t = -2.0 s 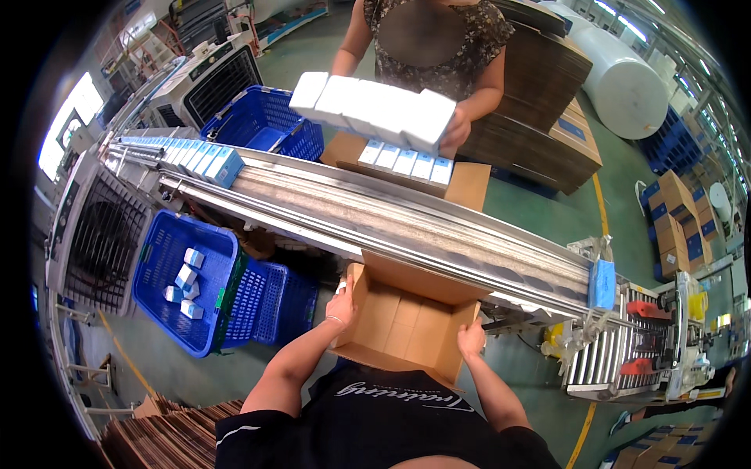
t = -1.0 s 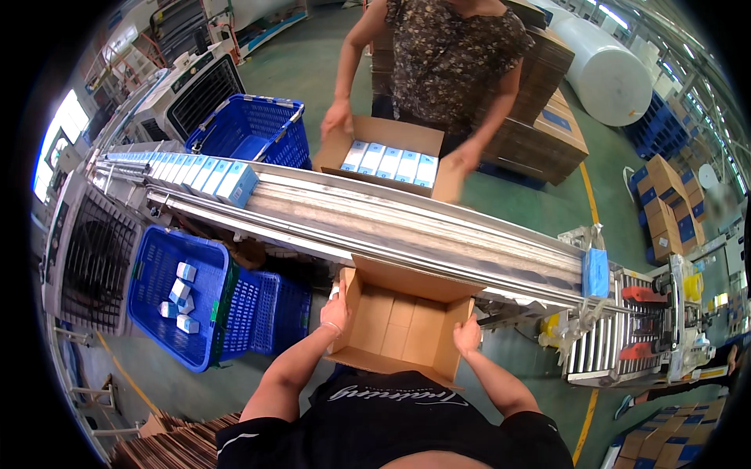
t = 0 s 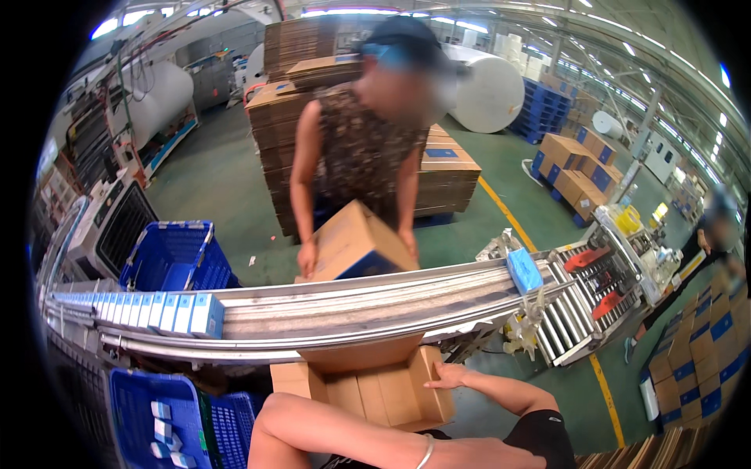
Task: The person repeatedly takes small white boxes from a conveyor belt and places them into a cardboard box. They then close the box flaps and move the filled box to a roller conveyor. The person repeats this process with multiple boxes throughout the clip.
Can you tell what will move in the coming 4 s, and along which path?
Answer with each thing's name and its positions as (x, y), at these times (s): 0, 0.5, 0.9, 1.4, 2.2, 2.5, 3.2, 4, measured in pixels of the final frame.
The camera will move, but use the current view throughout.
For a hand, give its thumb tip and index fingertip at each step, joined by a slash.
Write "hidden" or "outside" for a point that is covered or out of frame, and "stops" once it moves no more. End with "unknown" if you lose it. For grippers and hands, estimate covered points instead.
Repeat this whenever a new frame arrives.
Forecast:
open brown cardboard box: (366, 387) (352, 395) stops
row of five white-and-blue boxes: (174, 313) (174, 313) (206, 314) (268, 315) (371, 414) (374, 421) (370, 413) (370, 413)
row of five white-and-blue boxes: hidden (125, 310) (125, 310) (125, 310) (125, 310) (125, 310) (208, 315) (333, 308)
left hand: outside (383, 396)/(391, 397) (184, 307)/(169, 314) (240, 309)/(215, 310) (343, 422)/(329, 418) (350, 430)/(351, 433) (186, 311)/(168, 314) (308, 325)/(278, 309)
right hand: (426, 386)/(439, 367) (412, 350)/(405, 341) (379, 318)/(383, 311) (366, 305)/(378, 292) (405, 414)/(417, 393) (403, 418)/(403, 417) (360, 324)/(365, 319) (372, 304)/(391, 298)

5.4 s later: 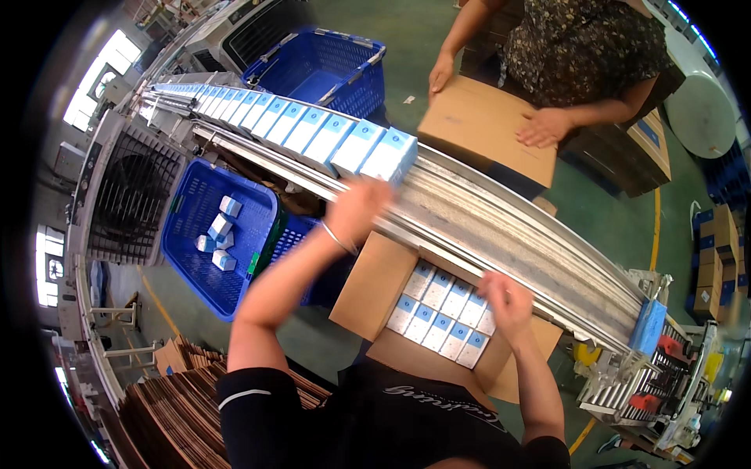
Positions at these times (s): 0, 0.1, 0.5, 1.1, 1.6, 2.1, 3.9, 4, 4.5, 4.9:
row of five white-and-blue boxes: (329, 138) (332, 142) (387, 161) (527, 265) (438, 337) stops
row of five white-and-blue boxes: (238, 106) (238, 106) (238, 106) (238, 106) (238, 106) (304, 139) (459, 300) stops
row of five white-and-blue boxes: hidden hidden hidden (228, 105) (228, 105) (228, 105) (228, 105) (228, 105) (336, 142) (455, 193)
left hand: (389, 198)/(385, 194) (323, 124)/(300, 119) (352, 138)/(320, 130) (460, 233)/(431, 192) (395, 325)/(394, 315) (313, 138)/(297, 129) (427, 315)/(425, 303) (429, 297)/(430, 285) (312, 124)/(284, 118) (406, 174)/(372, 155)
right hand: (489, 286)/(487, 274) (512, 255)/(513, 249) (510, 241)/(517, 236) (556, 284)/(582, 276) (476, 365)/(480, 360) (515, 274)/(517, 269) (469, 331)/(485, 316) (470, 337)/(484, 318) (519, 261)/(519, 260) (509, 221)/(527, 220)

